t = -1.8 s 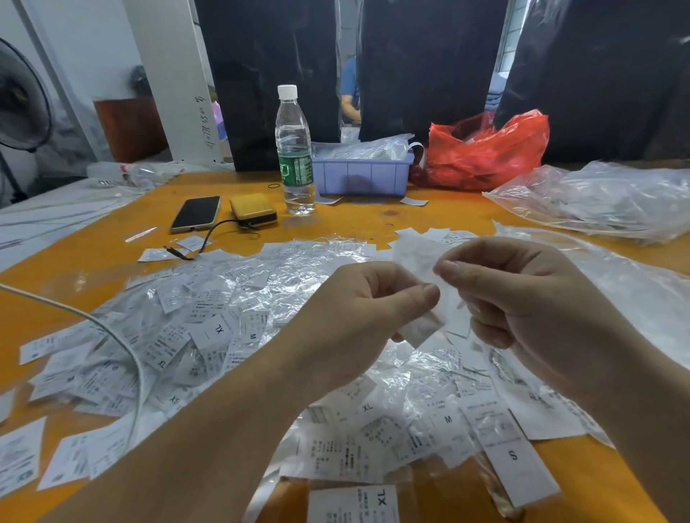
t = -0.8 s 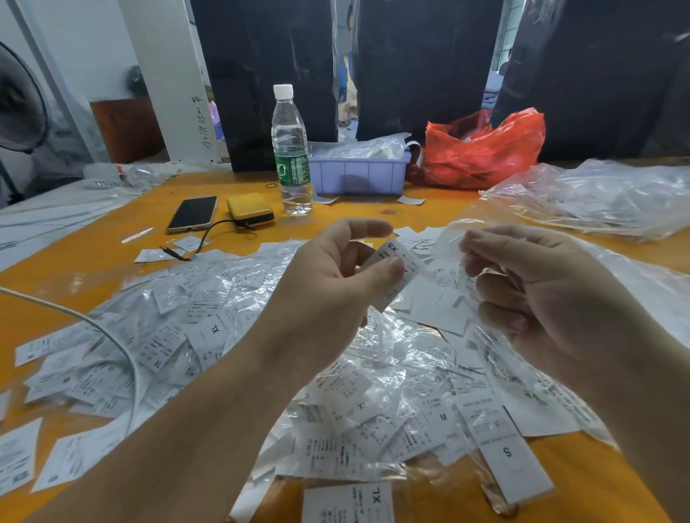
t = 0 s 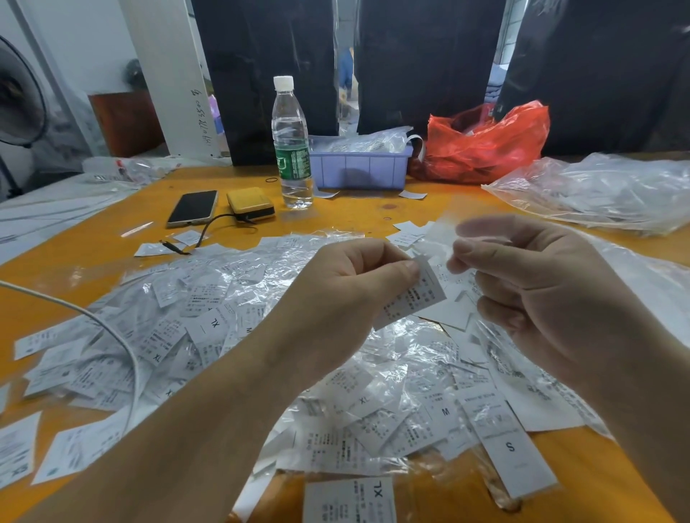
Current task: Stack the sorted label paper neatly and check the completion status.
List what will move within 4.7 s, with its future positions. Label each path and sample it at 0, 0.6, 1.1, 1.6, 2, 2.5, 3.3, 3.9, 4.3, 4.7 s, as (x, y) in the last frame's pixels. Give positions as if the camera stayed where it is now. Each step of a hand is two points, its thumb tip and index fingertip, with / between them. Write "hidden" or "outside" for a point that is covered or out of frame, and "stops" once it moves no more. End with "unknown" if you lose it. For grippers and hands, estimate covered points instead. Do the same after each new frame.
white XS size label: (410, 292) (413, 298) (414, 303) (413, 301) (411, 301) (412, 301) (393, 283) (401, 289) stops
small clear plastic bag: (461, 235) (456, 243) (451, 247) (453, 245) (446, 244) (440, 245) (457, 241) (460, 244) (465, 240) (468, 243)
left hand: (421, 266)/(431, 287) (429, 273)/(436, 298) (432, 277)/(436, 303) (430, 276)/(437, 296) (428, 274)/(438, 292) (427, 275)/(436, 296) (391, 257)/(395, 259) (413, 255)/(397, 265) (413, 254)/(397, 264) (418, 254)/(402, 268)
right hand: (457, 250)/(453, 232) (450, 259)/(443, 240) (449, 257)/(441, 242) (452, 255)/(445, 237) (446, 261)/(438, 237) (444, 267)/(438, 234) (444, 271)/(435, 242) (431, 278)/(432, 260) (442, 258)/(437, 259) (448, 253)/(447, 254)

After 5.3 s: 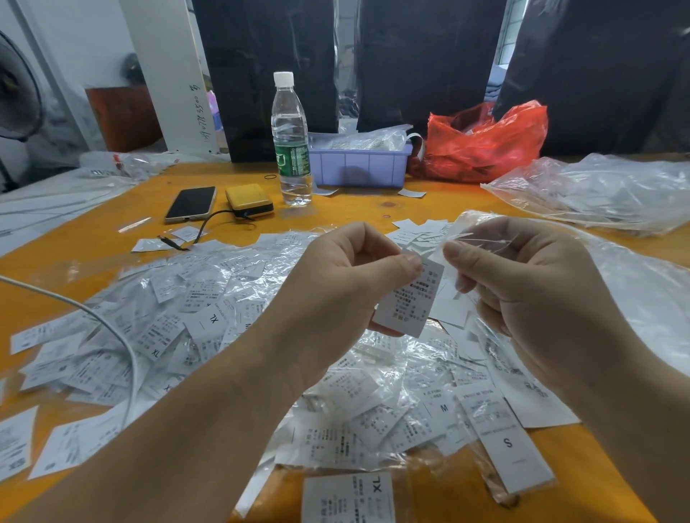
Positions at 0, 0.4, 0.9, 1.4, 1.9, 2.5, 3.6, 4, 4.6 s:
white XS size label: (409, 295) (393, 288) (402, 288) (400, 286) (400, 286) (405, 290) (403, 291) (411, 301) (413, 315)
small clear plastic bag: (470, 239) (452, 236) (466, 231) (464, 228) (453, 240) (467, 233) (450, 240) (447, 247) (440, 253)
left hand: (425, 261)/(413, 272) (406, 251)/(392, 261) (415, 252)/(398, 263) (410, 252)/(394, 262) (413, 249)/(397, 260) (414, 255)/(399, 265) (415, 256)/(397, 265) (427, 267)/(409, 276) (434, 287)/(402, 254)
right hand: (445, 240)/(450, 248) (442, 255)/(436, 235) (443, 243)/(452, 234) (446, 245)/(452, 232) (437, 267)/(434, 242) (450, 247)/(444, 237) (433, 268)/(427, 247) (432, 270)/(429, 250) (428, 284)/(423, 253)

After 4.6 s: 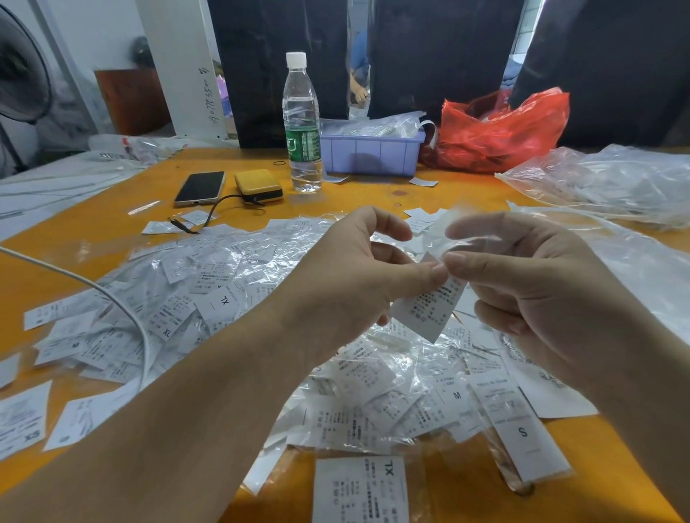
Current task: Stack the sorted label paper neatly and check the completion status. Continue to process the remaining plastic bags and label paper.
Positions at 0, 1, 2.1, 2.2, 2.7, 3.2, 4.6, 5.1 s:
white XS size label: (429, 300) (421, 312) (433, 262) (438, 266) (435, 279) (435, 289) (435, 276) (429, 254)
left hand: (452, 271)/(419, 238) (447, 289)/(422, 245) (422, 252)/(426, 276) (427, 258)/(427, 282) (429, 272)/(423, 294) (432, 280)/(424, 304) (425, 268)/(419, 295) (416, 253)/(415, 274)
right hand: (446, 268)/(441, 237) (438, 273)/(436, 249) (459, 246)/(457, 224) (460, 244)/(459, 221) (445, 257)/(451, 227) (438, 268)/(438, 243) (444, 261)/(438, 242) (451, 251)/(445, 265)

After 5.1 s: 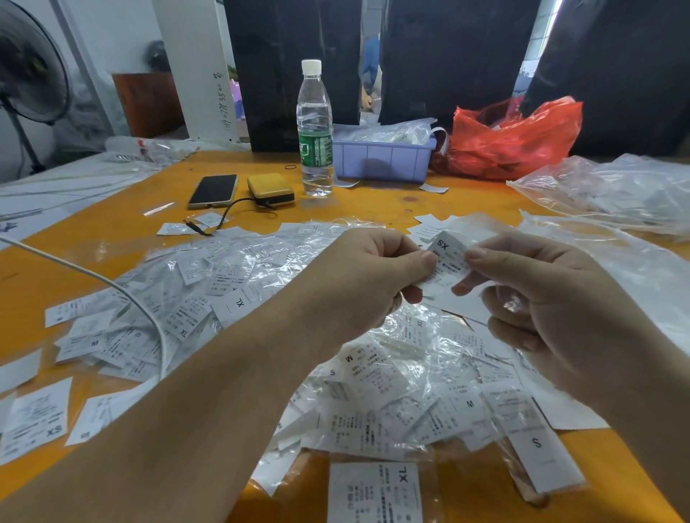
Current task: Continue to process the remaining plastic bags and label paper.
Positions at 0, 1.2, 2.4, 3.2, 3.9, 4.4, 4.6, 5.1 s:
white XS size label: (444, 262) (453, 269) (441, 254) (434, 250) (433, 241) (432, 227) (430, 230) (425, 226)
small clear plastic bag: (472, 242) (475, 240) (454, 223) (435, 225) (430, 226) (430, 220) (427, 224) (423, 222)
left hand: (432, 261)/(430, 282) (441, 255)/(444, 277) (435, 236)/(435, 259) (442, 242)/(451, 253) (447, 254)/(454, 257) (447, 254)/(454, 258) (453, 259)/(451, 269) (398, 218)/(410, 240)
right hand: (467, 260)/(460, 273) (459, 264)/(461, 292) (434, 297)/(454, 307) (454, 269)/(448, 291) (451, 265)/(454, 287) (461, 269)/(451, 277) (471, 262)/(454, 256) (465, 258)/(459, 277)

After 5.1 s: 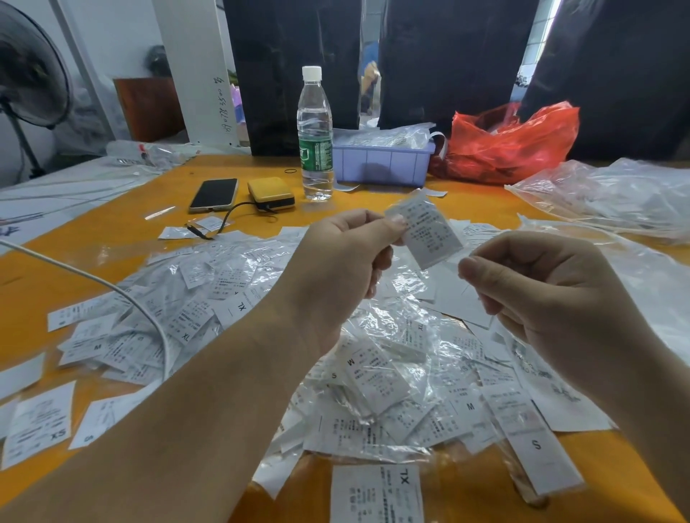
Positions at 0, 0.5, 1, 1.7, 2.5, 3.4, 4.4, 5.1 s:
white XS size label: (425, 231) (439, 246) hidden hidden hidden hidden hidden hidden
small clear plastic bag: (423, 226) (437, 240) hidden hidden hidden hidden hidden hidden
white S size label: hidden hidden hidden hidden hidden (400, 291) hidden (422, 251)
small clear plastic bag: hidden hidden hidden hidden hidden (425, 273) (449, 270) (438, 284)
left hand: (399, 222)/(410, 245) (423, 233)/(423, 261) (376, 291)/(366, 299) (420, 427)/(402, 351) (422, 383)/(403, 343) (423, 279)/(424, 253) (456, 302)/(462, 303) (436, 256)/(438, 283)
right hand: (464, 262)/(459, 281) (455, 268)/(441, 280) (439, 320)/(439, 315) (480, 312)/(494, 334) (451, 304)/(470, 309) (449, 279)/(419, 278) (421, 292)/(429, 245) (437, 319)/(427, 275)

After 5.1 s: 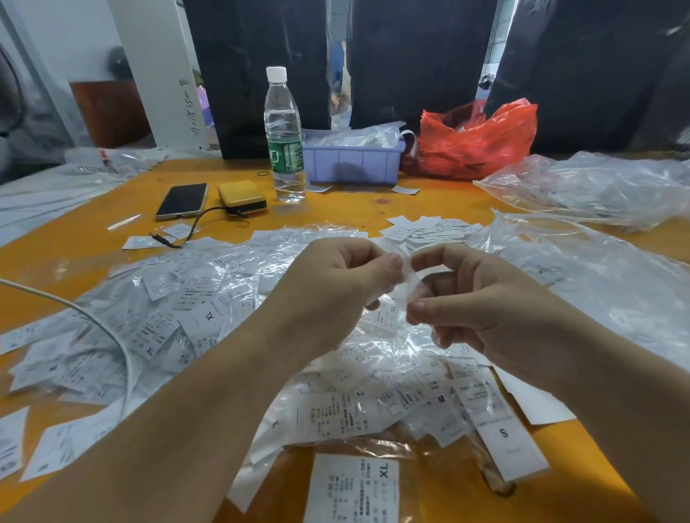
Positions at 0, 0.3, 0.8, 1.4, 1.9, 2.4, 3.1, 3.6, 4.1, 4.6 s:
white S size label: (388, 250) (389, 240) (363, 286) (370, 276) (363, 242) (388, 255) (388, 261) (378, 249) (386, 267) (404, 300)
small clear plastic bag: (405, 283) (404, 281) (398, 276) (409, 274) (438, 261) (450, 263) (445, 269) (450, 262) (439, 267) (437, 279)
left hand: (402, 255)/(405, 282) (385, 261)/(404, 268) (370, 241)/(389, 274) (435, 284)/(409, 287) (394, 251)/(383, 210) (395, 253)/(409, 265) (394, 253)/(407, 271) (384, 241)/(397, 261) (393, 261)/(403, 280) (413, 295)/(418, 313)
right hand: (405, 318)/(395, 274) (406, 292)/(393, 295) (404, 298)/(398, 313) (417, 290)/(402, 265) (444, 250)/(439, 270) (448, 253)/(438, 264) (440, 262)/(431, 272) (439, 249)/(439, 264) (432, 256)/(430, 271) (422, 267)/(431, 281)

